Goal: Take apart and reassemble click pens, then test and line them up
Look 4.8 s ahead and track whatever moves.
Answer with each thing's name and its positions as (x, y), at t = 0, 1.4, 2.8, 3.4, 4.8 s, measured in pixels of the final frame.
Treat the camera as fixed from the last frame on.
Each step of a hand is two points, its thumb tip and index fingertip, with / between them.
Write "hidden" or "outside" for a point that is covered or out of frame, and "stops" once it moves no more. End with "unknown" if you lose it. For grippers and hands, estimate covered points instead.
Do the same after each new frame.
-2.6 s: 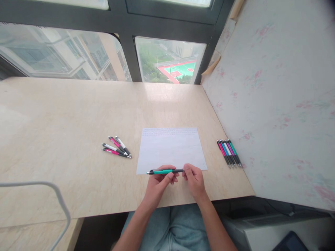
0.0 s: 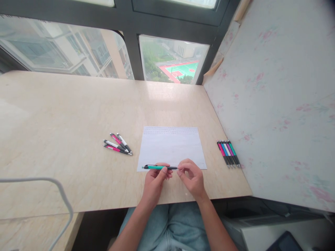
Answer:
green click pen barrel: (157, 167) (151, 162) stops
silver pen tip cone: (178, 168) (177, 144) (164, 140) stops
black rubber pen grip: hidden hidden hidden (168, 162) (166, 142)
left hand: (167, 168)/(169, 166) (161, 162)/(163, 159) (163, 162)/(165, 161) (163, 163)/(162, 160) (162, 163)/(162, 161)
right hand: (180, 171)/(179, 170) (180, 147)/(177, 147) (179, 154)/(177, 148) (169, 166)/(165, 164) (175, 156)/(172, 165)

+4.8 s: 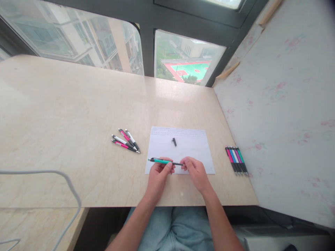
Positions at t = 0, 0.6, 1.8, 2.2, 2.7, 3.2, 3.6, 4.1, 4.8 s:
green click pen barrel: (161, 161) (168, 164) (168, 164) (168, 163) (167, 163) (167, 163) (165, 162) (162, 160) (162, 162)
black lower pen tube: (178, 164) (184, 168) (184, 167) (183, 167) (184, 167) (183, 166) (186, 165) (196, 159) (179, 142)
right hand: (186, 158)/(181, 166) (189, 165)/(185, 177) (189, 168)/(186, 170) (188, 168)/(186, 167) (188, 170)/(187, 170) (187, 166)/(187, 170) (191, 167)/(189, 167) (200, 162)/(198, 161) (182, 143)/(182, 145)

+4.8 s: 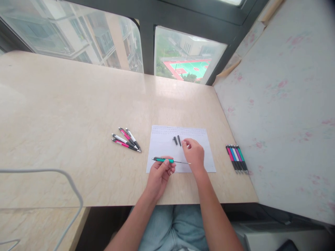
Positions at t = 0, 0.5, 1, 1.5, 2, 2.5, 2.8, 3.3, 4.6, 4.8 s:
green click pen barrel: (163, 160) (167, 160) (167, 160) (166, 159) (169, 160) (167, 159) (167, 159) (170, 163) (167, 161) (171, 163)
thin ink refill: (182, 162) (181, 163) (184, 164) (182, 163) (184, 166) (196, 159) (186, 144) (183, 145) stops
small metal pen spring: hidden hidden (191, 166) (185, 140) hidden hidden hidden hidden hidden hidden
left hand: (169, 160)/(171, 160) (173, 161)/(174, 159) (173, 160)/(174, 159) (172, 160)/(173, 159) (176, 161)/(177, 161) (173, 160)/(173, 159) (173, 161)/(173, 159) (177, 164)/(176, 163) (174, 162)/(174, 160) (179, 166)/(178, 164)
right hand: (183, 142)/(182, 144) (188, 165)/(186, 167) (194, 167)/(192, 169) (186, 143)/(184, 142) (189, 167)/(186, 171) (203, 167)/(201, 169) (192, 149)/(190, 150) (183, 163)/(177, 165) (187, 154)/(184, 154) (185, 163)/(181, 166)

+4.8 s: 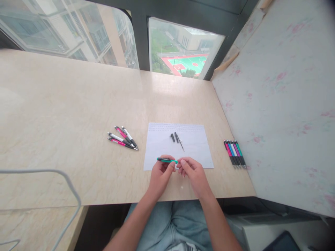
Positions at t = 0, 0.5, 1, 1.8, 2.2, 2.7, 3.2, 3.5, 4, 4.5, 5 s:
green click pen barrel: (167, 161) (173, 160) (190, 141) (188, 140) (188, 140) (188, 140) (188, 140) (188, 140) (188, 140) (188, 140) (181, 149)
left hand: (175, 163)/(174, 161) (179, 167)/(178, 167) (178, 165)/(179, 162) (182, 171)/(183, 176) (183, 170)/(183, 176) (182, 169)/(182, 175) (181, 169)/(182, 174) (182, 170)/(183, 175) (180, 168)/(181, 174) (179, 165)/(180, 171) (179, 166)/(180, 161)
right hand: (181, 161)/(177, 163) (180, 170)/(177, 168) (196, 149)/(194, 151) (183, 170)/(181, 177) (183, 169)/(181, 174) (184, 169)/(181, 174) (183, 169)/(181, 174) (183, 169)/(181, 174) (184, 168)/(182, 174) (189, 144)/(192, 143) (187, 156)/(184, 154)

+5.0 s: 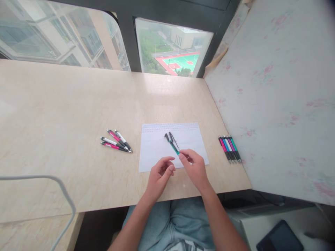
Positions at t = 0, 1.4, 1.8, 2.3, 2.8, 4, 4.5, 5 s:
green click pen barrel: (174, 148) (163, 159) (162, 158) (160, 158) (160, 159) (162, 160) (162, 161) (161, 159)
left hand: (173, 165)/(174, 160) (165, 160)/(168, 160) (163, 159)/(167, 159) (161, 158)/(164, 158) (163, 160)/(165, 158) (164, 161)/(167, 159) (166, 162)/(169, 162) (163, 160)/(166, 158)
right hand: (181, 154)/(178, 153) (186, 147)/(182, 144) (179, 141)/(175, 138) (178, 140)/(176, 143) (177, 159)/(176, 159) (171, 163)/(172, 162) (171, 164)/(172, 164) (181, 150)/(179, 145)

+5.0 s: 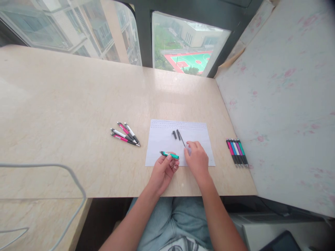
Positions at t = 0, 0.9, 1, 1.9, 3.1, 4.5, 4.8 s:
thin ink refill: (182, 139) (193, 141) (190, 144) (192, 161) (187, 165) (184, 159) (184, 158)
small metal pen spring: hidden (181, 138) (181, 138) (181, 138) (181, 138) (186, 142) (192, 159)
left hand: (172, 156)/(174, 155) (172, 157)/(174, 157) (170, 156)/(172, 156) (172, 156)/(173, 155) (177, 161)/(177, 159) (171, 157)/(171, 155) (171, 157)/(172, 154)
right hand: (188, 149)/(186, 144) (198, 150)/(195, 147) (197, 151)/(194, 150) (203, 165)/(200, 165) (194, 168)/(194, 173) (189, 146)/(186, 144) (194, 160)/(195, 159)

